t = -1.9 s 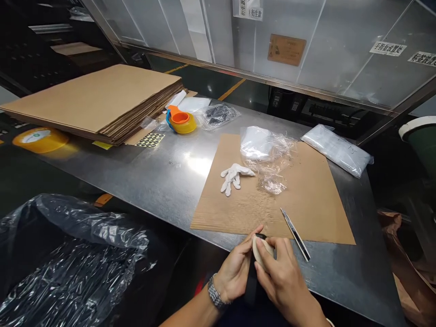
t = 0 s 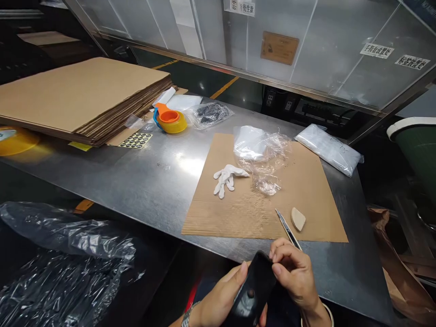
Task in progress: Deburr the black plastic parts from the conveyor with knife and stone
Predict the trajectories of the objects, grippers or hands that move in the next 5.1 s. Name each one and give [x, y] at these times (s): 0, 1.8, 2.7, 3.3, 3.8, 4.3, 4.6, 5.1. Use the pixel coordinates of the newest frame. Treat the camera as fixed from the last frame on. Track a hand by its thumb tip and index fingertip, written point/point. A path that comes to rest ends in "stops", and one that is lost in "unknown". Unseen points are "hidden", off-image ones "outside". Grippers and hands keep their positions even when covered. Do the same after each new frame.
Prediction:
black plastic housing: [252, 292] [226, 236] [224, 237] [224, 237] [224, 237] [218, 235] [213, 236] [195, 244]
utility knife: [289, 231] hidden [233, 292] [233, 290] [234, 291] [230, 292] [238, 288] [223, 282]
left hand: [246, 257]/[271, 287] [215, 223]/[233, 228] [212, 224]/[231, 230] [212, 224]/[231, 231] [212, 224]/[231, 230] [203, 228]/[225, 227] [197, 230]/[221, 226] [170, 252]/[200, 230]

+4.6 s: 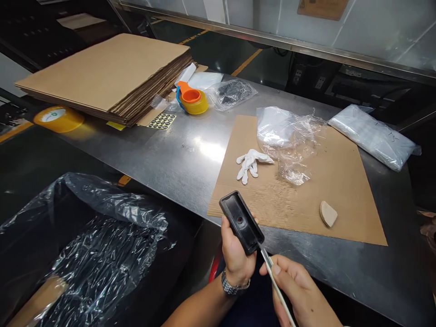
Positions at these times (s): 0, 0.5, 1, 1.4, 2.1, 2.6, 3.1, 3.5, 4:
black plastic housing: [242, 223] [226, 230] [224, 231] [223, 233] [223, 235] [231, 226] [248, 227] [248, 229] [250, 232]
utility knife: [277, 284] [260, 276] [256, 275] [255, 275] [255, 275] [267, 265] [279, 263] [287, 280] [288, 281]
left hand: [225, 215]/[250, 214] [204, 236]/[230, 216] [200, 239]/[226, 218] [200, 242]/[226, 220] [199, 243]/[227, 225] [211, 223]/[236, 214] [240, 214]/[254, 218] [240, 215]/[255, 220] [240, 216]/[256, 223]
right hand: [269, 262]/[256, 275] [273, 282]/[260, 261] [274, 285]/[259, 261] [277, 286]/[257, 261] [274, 285]/[258, 263] [278, 278]/[268, 256] [298, 278]/[280, 252] [293, 286]/[276, 260] [301, 290]/[277, 262]

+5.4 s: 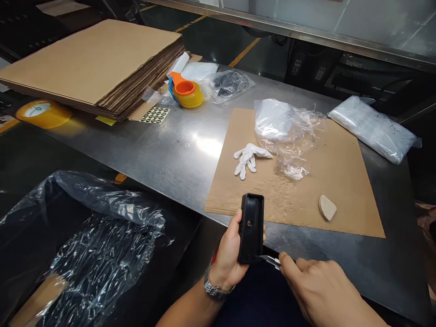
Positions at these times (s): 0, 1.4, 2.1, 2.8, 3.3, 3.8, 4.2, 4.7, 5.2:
black plastic housing: [251, 229] [247, 224] [252, 223] [266, 234] [273, 250] [265, 249] [268, 257] [265, 251] [262, 249]
utility knife: [278, 264] [296, 283] [280, 261] [269, 255] [291, 204] [295, 193] [303, 200] stops
left hand: [244, 211]/[260, 223] [236, 210]/[256, 217] [243, 210]/[255, 213] [260, 220]/[267, 234] [267, 227]/[283, 246] [261, 224]/[279, 246] [265, 231]/[280, 256] [262, 229]/[273, 240] [255, 227]/[271, 235]
right hand: [304, 279]/[283, 260] [282, 253]/[270, 269] [269, 259]/[267, 265] [260, 263]/[274, 270] [281, 208]/[287, 218] [294, 201]/[292, 190] [278, 221]/[270, 225] [278, 229]/[273, 212] [269, 243]/[271, 208]

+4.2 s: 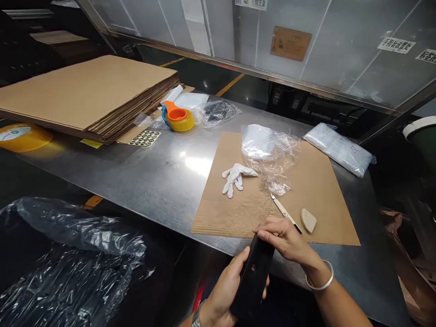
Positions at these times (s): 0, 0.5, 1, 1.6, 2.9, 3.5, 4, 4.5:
black plastic housing: [253, 274] [250, 268] [248, 267] [247, 265] [262, 254] [260, 229] [259, 222] [259, 222]
left hand: [250, 247]/[264, 271] [246, 245]/[257, 255] [240, 244]/[255, 251] [239, 241]/[256, 258] [252, 273]/[260, 242] [246, 245]/[245, 227] unknown
right hand: [260, 235]/[253, 240] [261, 243]/[257, 227] [253, 257]/[255, 224] [261, 226]/[254, 228] [271, 231]/[266, 218] [254, 213]/[259, 209] [263, 147]/[265, 145] [267, 148]/[267, 150]

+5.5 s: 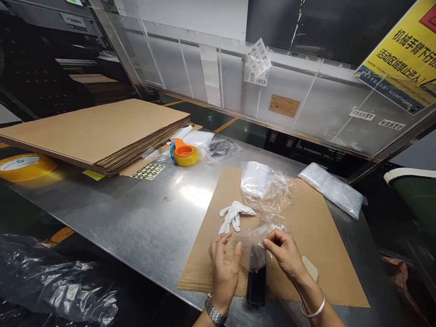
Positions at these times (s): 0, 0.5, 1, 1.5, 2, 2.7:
black plastic housing: [257, 275] [257, 275] [257, 275] [257, 275] [259, 274] [244, 280]
small clear plastic bag: [251, 247] [239, 248] [244, 257] [239, 251] [227, 246] [232, 250]
left hand: [245, 243]/[240, 233] [219, 234]/[212, 238] [244, 245]/[242, 261] [234, 253]/[237, 242] [225, 251]/[229, 250] [228, 269]/[235, 263]
right hand: [261, 241]/[266, 248] [262, 235]/[262, 246] [251, 247]/[261, 252] [249, 250]/[245, 254] [265, 280]/[267, 288] [252, 278]/[253, 291]

